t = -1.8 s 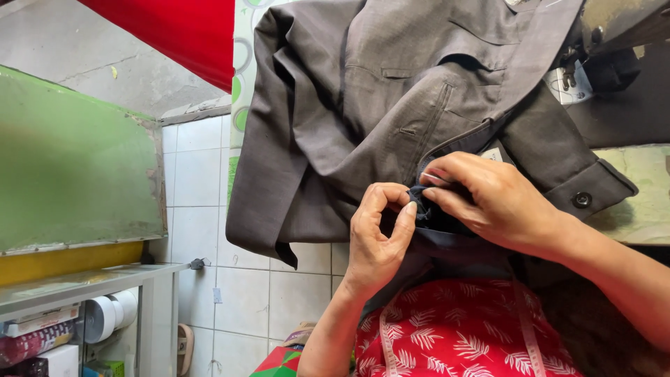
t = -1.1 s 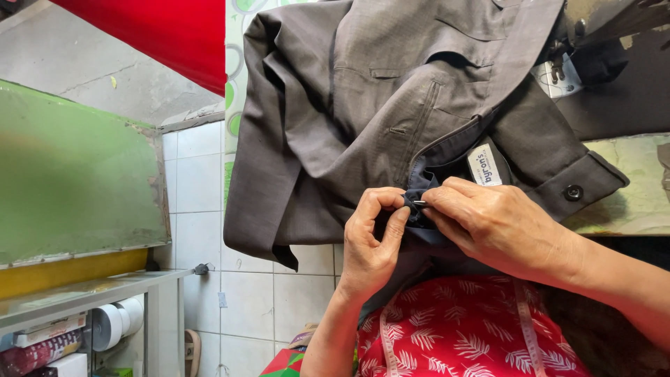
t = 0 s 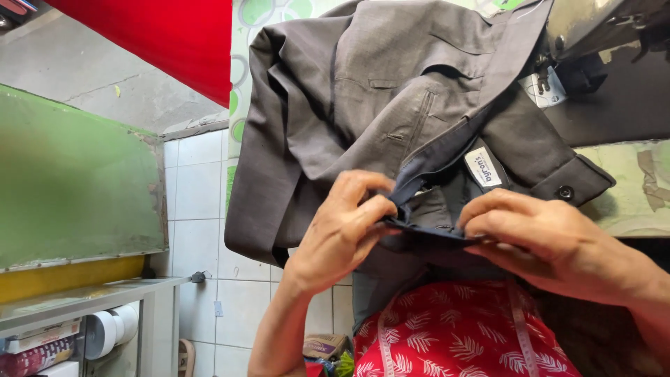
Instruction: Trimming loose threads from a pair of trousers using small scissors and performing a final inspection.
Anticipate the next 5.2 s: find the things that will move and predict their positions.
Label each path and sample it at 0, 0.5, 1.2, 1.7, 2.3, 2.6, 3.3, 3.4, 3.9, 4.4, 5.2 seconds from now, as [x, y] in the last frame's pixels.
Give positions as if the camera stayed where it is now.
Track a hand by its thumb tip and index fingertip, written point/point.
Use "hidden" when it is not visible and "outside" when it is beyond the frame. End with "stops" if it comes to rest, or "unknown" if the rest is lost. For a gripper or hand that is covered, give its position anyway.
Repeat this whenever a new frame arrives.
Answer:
dark grey trousers with navy lining: [398, 147] [389, 145] [360, 153] [283, 176] [271, 230] [257, 237] [329, 213] [334, 212] [346, 258] [342, 199] [324, 220]
small red thread snips: [506, 172] [582, 152] [624, 191] stops
left hand: [398, 223]/[389, 213] [295, 151]/[300, 139] [335, 220]/[333, 216] [94, 87]/[120, 71] [372, 97]/[384, 90] outside/[566, 265] outside outside [333, 216]/[337, 215] [194, 63]/[225, 27] [175, 154]/[192, 160]
right hand: [475, 250]/[469, 242] [578, 166]/[575, 134] [453, 200]/[443, 168] [427, 194]/[380, 170] [253, 163]/[215, 160] [221, 178]/[193, 174] [329, 173]/[311, 163] [335, 175]/[319, 164] [328, 178]/[316, 161] [299, 181]/[295, 158] [470, 71]/[452, 72]

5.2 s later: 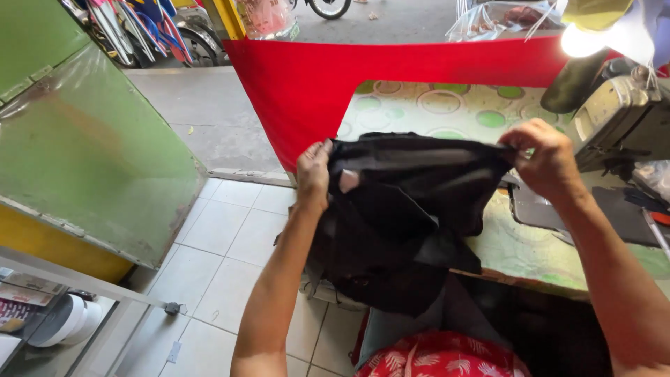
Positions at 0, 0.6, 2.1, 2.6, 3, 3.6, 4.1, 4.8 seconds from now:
dark grey trousers with navy lining: [398, 215] [401, 214] [410, 206] [414, 200] [420, 200] [425, 205] [428, 204] [424, 197]
left hand: [328, 141]/[333, 149] [348, 186]/[353, 182] [373, 234]/[363, 220] [385, 228]/[377, 226] [425, 235]/[410, 206] [440, 232]/[428, 213] [439, 221]/[434, 213] [466, 225]/[460, 219]
right hand: [510, 151]/[502, 146] [461, 207]/[457, 174] [426, 221]/[414, 197] [439, 202]/[438, 199] [430, 215]/[430, 214] [479, 194]/[477, 192] [499, 191]/[500, 186] [493, 215]/[486, 208]

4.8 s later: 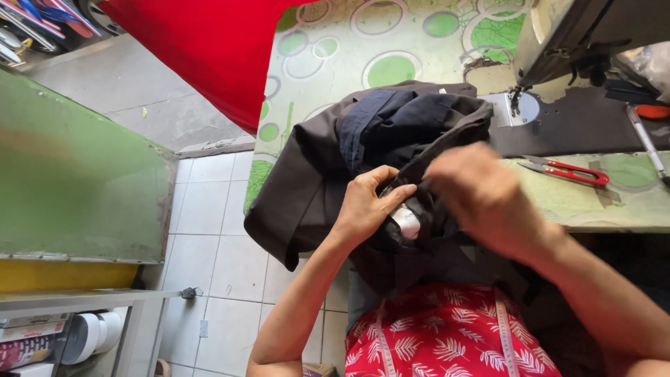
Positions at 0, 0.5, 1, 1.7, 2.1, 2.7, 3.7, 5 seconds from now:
dark grey trousers with navy lining: [361, 168] [370, 167] [378, 157] stops
small red thread snips: [565, 172] [565, 172] [535, 177] [493, 184] [463, 183] stops
left hand: [414, 191]/[408, 184] [417, 171]/[416, 169] [429, 163]/[441, 159] [443, 171]/[452, 165] [442, 173]/[447, 160] [442, 174]/[445, 162] stops
right hand: [435, 181]/[426, 176] [442, 168]/[431, 138] [506, 159]/[506, 117] [502, 185]/[491, 175] [457, 189]/[460, 183] [459, 188]/[455, 183] [457, 189]/[453, 182] [452, 187]/[455, 180]

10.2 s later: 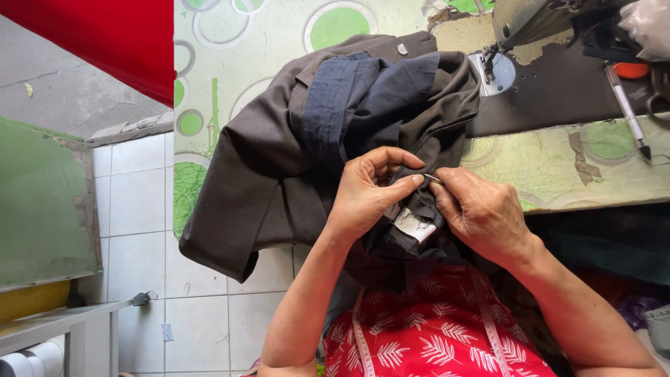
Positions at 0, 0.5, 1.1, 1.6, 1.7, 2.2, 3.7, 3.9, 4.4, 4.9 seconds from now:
small red thread snips: [434, 178] [444, 174] [440, 175] [441, 177] [442, 177] [438, 176] [474, 188] [476, 194] [470, 195] [462, 197]
left hand: [423, 181]/[420, 161] [423, 177]/[421, 157] [423, 177]/[420, 157] [423, 178]/[420, 158] [424, 177]/[421, 158] [423, 177]/[420, 158] [423, 193]/[424, 166] [426, 185]/[422, 170] [416, 178]/[407, 163] [405, 169]/[402, 170]
right hand: [430, 185]/[431, 178] [439, 182]/[441, 175] [438, 183]/[442, 178] [439, 184]/[441, 179] [439, 184]/[442, 178] [433, 182]/[435, 175] [451, 198]/[458, 202] [448, 200]/[456, 205] [447, 199]/[457, 206] [434, 202]/[449, 209]

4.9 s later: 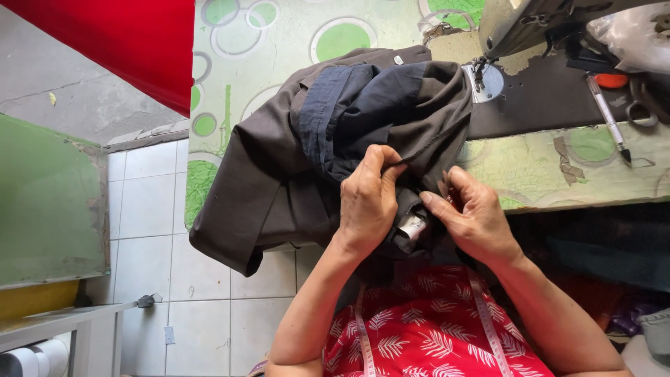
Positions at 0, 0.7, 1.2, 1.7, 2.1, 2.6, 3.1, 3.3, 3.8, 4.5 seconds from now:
dark grey trousers with navy lining: [335, 159] [330, 163] [324, 159] [328, 167] [322, 167] [323, 138] [341, 99] [339, 88] [338, 91] [337, 83]
small red thread snips: [452, 192] [426, 167] [418, 161] [382, 179] [390, 172] [401, 117] [425, 70] [428, 63] [432, 54] [431, 39]
left hand: [399, 163]/[396, 164] [370, 242]/[386, 214] [352, 213]/[356, 212] [390, 266]/[360, 230] [314, 183]/[328, 187] [341, 99]/[339, 108] [384, 22]/[375, 30] [369, 9]/[361, 17] [370, 62]/[362, 46] [394, 63]/[389, 40]
right hand: [426, 196]/[440, 203] [417, 189]/[411, 156] [413, 183]/[417, 170] [389, 195]/[402, 181] [379, 189]/[379, 186] [396, 138]/[392, 134] [407, 77]/[413, 80] [407, 73]/[413, 73] [407, 67]/[411, 62] [403, 59]/[409, 49]

